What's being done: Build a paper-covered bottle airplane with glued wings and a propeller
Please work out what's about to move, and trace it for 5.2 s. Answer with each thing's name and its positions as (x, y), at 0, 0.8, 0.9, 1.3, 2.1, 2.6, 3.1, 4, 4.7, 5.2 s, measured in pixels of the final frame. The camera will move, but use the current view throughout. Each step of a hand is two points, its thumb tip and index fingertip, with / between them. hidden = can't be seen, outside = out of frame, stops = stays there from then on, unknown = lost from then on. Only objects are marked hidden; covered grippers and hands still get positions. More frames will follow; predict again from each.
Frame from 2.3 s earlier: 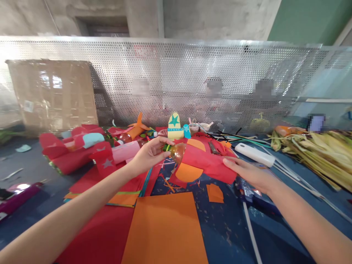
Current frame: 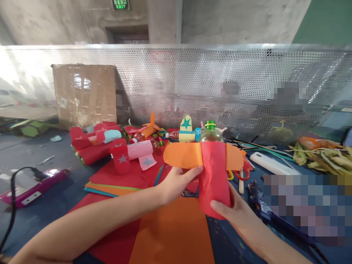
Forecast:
red bottle airplane with orange wings: (213, 172) (206, 171) (205, 171) (206, 174) (210, 176) (209, 178) (209, 178) (174, 161) (174, 155) (177, 156)
left hand: (205, 167)/(205, 156) (210, 175)/(206, 168) (209, 176)/(204, 168) (205, 171)/(204, 165) (210, 174)/(206, 168) (209, 174)/(204, 170) (209, 173)/(205, 171) (173, 157)/(173, 148) (176, 149)/(177, 147) (174, 147)/(171, 135)
right hand: (212, 199)/(210, 174) (211, 190)/(205, 178) (212, 190)/(203, 177) (214, 183)/(206, 172) (227, 171)/(222, 163) (225, 173)/(222, 164) (225, 174)/(223, 164) (211, 189)/(208, 189) (205, 200)/(203, 195) (204, 215)/(201, 211)

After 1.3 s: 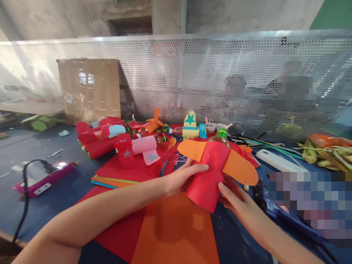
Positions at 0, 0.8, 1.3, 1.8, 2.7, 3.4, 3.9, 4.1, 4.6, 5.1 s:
red bottle airplane with orange wings: (211, 170) (215, 172) (214, 173) (214, 173) (177, 156) (177, 150) (180, 151) (186, 154) stops
orange paper sheet: (177, 233) (177, 233) (177, 233) (177, 233) (177, 233) (177, 233) (177, 233) (177, 233) (178, 234) (198, 222)
left hand: (210, 167)/(208, 160) (215, 169)/(210, 164) (214, 170)/(208, 165) (214, 169)/(209, 167) (177, 152)/(177, 143) (179, 144)/(180, 142) (178, 142)/(174, 130) (188, 145)/(189, 143) (203, 208)/(201, 200) (195, 182)/(195, 187)
right hand: (219, 179)/(210, 168) (233, 167)/(226, 159) (231, 169)/(227, 160) (230, 170)/(228, 161) (216, 185)/(212, 184) (209, 196)/(206, 191) (208, 210)/(205, 206) (206, 216)/(201, 192) (212, 201)/(207, 204) (217, 187)/(218, 187)

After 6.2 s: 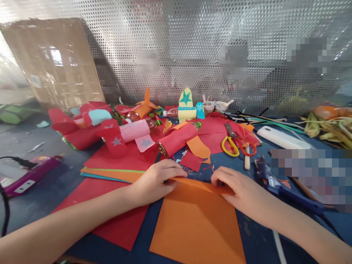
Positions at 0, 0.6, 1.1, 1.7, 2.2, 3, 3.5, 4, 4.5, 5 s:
orange paper sheet: (198, 219) (198, 225) (198, 225) (194, 210) (191, 207) stops
red paper strip: (192, 161) (192, 161) (192, 161) (216, 146) (189, 184) (192, 194) (197, 188) (194, 210) (214, 204) (216, 208)
white marker pen: (247, 159) (247, 159) (247, 159) (247, 159) (247, 159) (247, 159) (247, 159) (244, 162) (239, 167) (233, 172)
left hand: (176, 177)/(188, 177) (178, 199)/(191, 196) (179, 197)/(191, 195) (176, 176)/(184, 155) (173, 161)/(188, 173) (185, 177)/(182, 168) (181, 167)/(185, 168) (191, 176)/(189, 182) (200, 174)/(211, 165) (207, 180)/(206, 161)
right hand: (227, 188)/(217, 191) (202, 186)/(194, 176) (206, 187)/(199, 169) (233, 149)/(235, 147) (216, 225)/(201, 222) (204, 201)/(206, 193) (207, 188)/(208, 191) (233, 160)/(236, 161) (253, 162)/(246, 159) (248, 154)/(248, 163)

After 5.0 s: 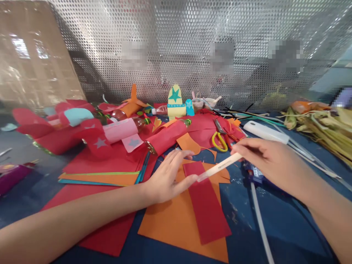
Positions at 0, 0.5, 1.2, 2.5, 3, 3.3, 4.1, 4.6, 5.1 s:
white marker pen: (220, 167) (212, 171) (213, 171) (211, 175) (213, 181) (212, 183) (217, 179) (231, 159) (224, 173)
left hand: (195, 176)/(195, 158) (200, 181)/(195, 181) (196, 174)/(200, 174) (194, 176)/(197, 179) (191, 174)/(198, 180) (189, 172)/(197, 179) (199, 181)/(200, 188) (195, 174)/(189, 174) (210, 254)/(209, 213)
right hand: (232, 148)/(234, 157) (203, 172)/(208, 173) (200, 171)/(205, 172) (201, 168)/(206, 177) (200, 178)/(214, 186) (198, 179)/(211, 186) (203, 174)/(217, 194) (227, 150)/(226, 168) (207, 169)/(217, 171)

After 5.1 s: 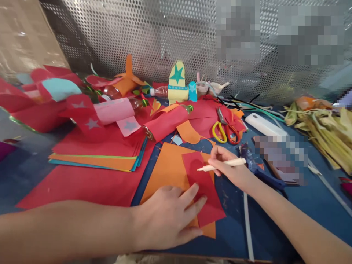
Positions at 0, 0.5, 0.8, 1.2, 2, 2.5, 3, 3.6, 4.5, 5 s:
white marker pen: (222, 165) (219, 168) (218, 168) (219, 167) (219, 170) (221, 166) (221, 167) (217, 172) (225, 165) (222, 169)
left hand: (201, 233)/(202, 198) (201, 239)/(204, 200) (201, 239)/(204, 201) (200, 237)/(208, 203) stops
right hand: (206, 161)/(215, 163) (205, 163)/(218, 167) (205, 163)/(218, 167) (205, 162)/(218, 165) (206, 166)/(220, 169) (207, 161)/(219, 167) (209, 160)/(220, 168) (201, 167)/(216, 172) (211, 159)/(224, 166) (207, 163)/(221, 169)

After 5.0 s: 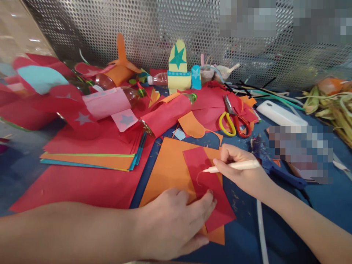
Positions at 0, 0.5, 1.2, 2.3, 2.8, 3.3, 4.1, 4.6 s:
white marker pen: (232, 167) (237, 170) (230, 178) (228, 166) (227, 166) (225, 168) (221, 163) (225, 160)
left hand: (204, 242)/(213, 202) (205, 241)/(212, 202) (205, 243)/(211, 202) (208, 246)/(215, 210) stops
right hand: (214, 160)/(231, 168) (220, 166)/(238, 169) (213, 172)/(230, 178) (212, 160)/(227, 167) (212, 161)/(226, 168) (211, 162)/(224, 169) (204, 161)/(213, 162) (209, 154)/(220, 158)

